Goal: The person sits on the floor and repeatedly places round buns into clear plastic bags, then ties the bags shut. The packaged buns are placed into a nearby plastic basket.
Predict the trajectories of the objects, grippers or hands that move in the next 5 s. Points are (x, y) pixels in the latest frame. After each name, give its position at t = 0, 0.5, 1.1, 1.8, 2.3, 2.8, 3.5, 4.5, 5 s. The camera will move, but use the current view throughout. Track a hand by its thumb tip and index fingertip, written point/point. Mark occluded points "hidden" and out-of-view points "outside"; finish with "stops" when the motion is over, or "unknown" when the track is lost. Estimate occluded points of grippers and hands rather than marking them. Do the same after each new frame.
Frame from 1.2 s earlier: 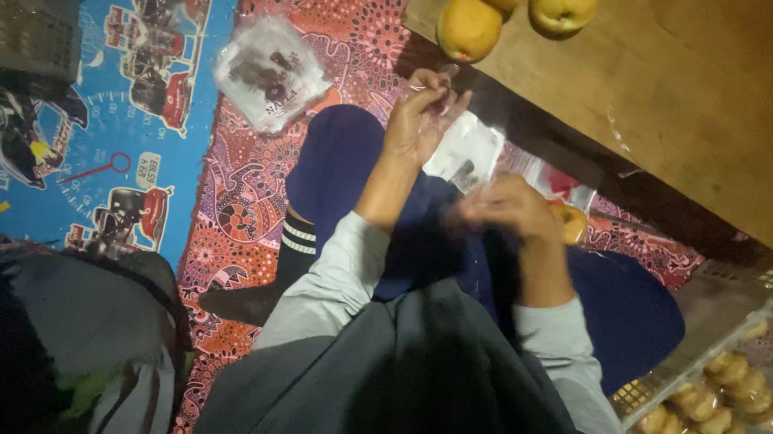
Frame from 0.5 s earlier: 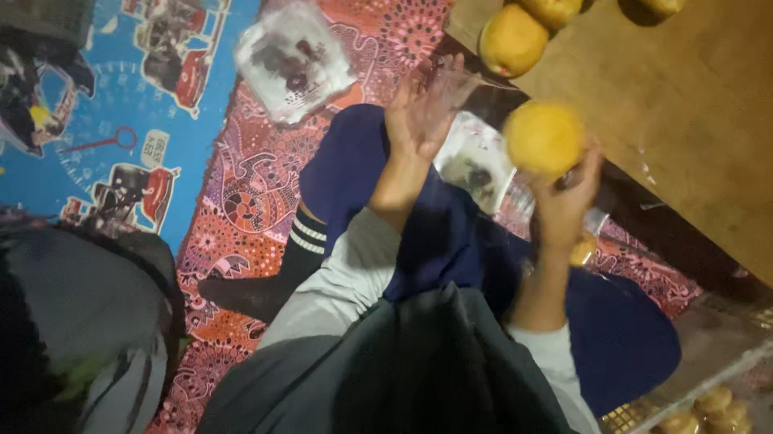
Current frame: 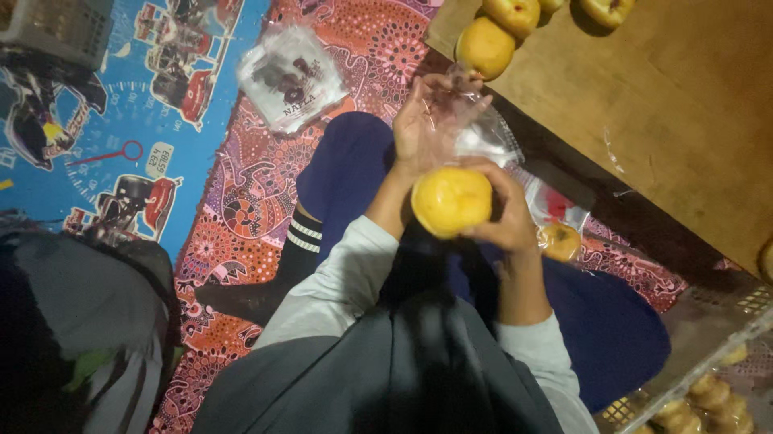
round golden bun: (452, 201) (478, 252) (529, 235) (472, 169) (377, 253) (383, 241) (391, 226) (600, 225) (623, 223)
clear plastic bag: (459, 118) (474, 191) (500, 191) (472, 191) (364, 263) (363, 261) (392, 224) (595, 223) (616, 222)
clear plastic bag: hidden hidden hidden hidden hidden hidden hidden (494, 157) (519, 150)
left hand: (414, 80)/(440, 85) (423, 102)/(453, 119) (424, 103)/(453, 108) (487, 236)/(491, 207) (363, 193)/(372, 192) (389, 206)/(393, 195) (354, 180)/(377, 174) (511, 157)/(520, 133) (524, 157)/(522, 123)
right hand: (464, 237)/(462, 179) (493, 273)/(483, 205) (503, 237)/(543, 193) (473, 171)/(492, 140) (451, 210)/(447, 206) (404, 212)/(396, 189) (428, 202)/(413, 186) (609, 214)/(606, 217) (532, 169)/(532, 161)

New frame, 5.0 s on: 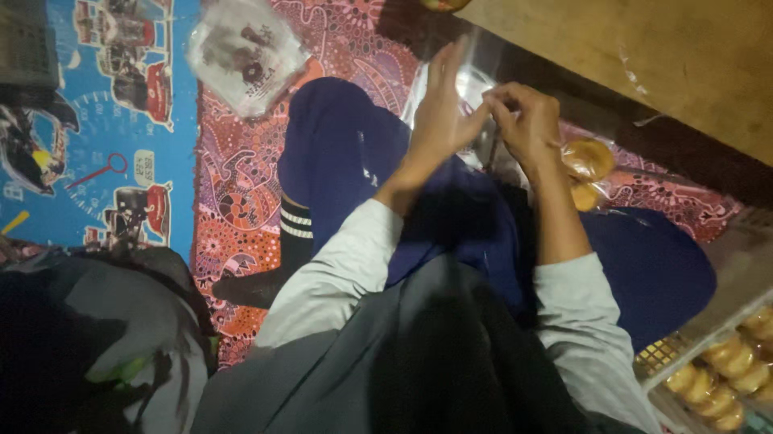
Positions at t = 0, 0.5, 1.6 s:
clear plastic bag: (471, 84) (461, 86) (433, 59)
left hand: (479, 92)/(466, 51) (444, 108)/(436, 72) (400, 73)/(407, 29)
right hand: (492, 104)/(491, 93) (456, 85)/(470, 47) (427, 94)/(466, 31)

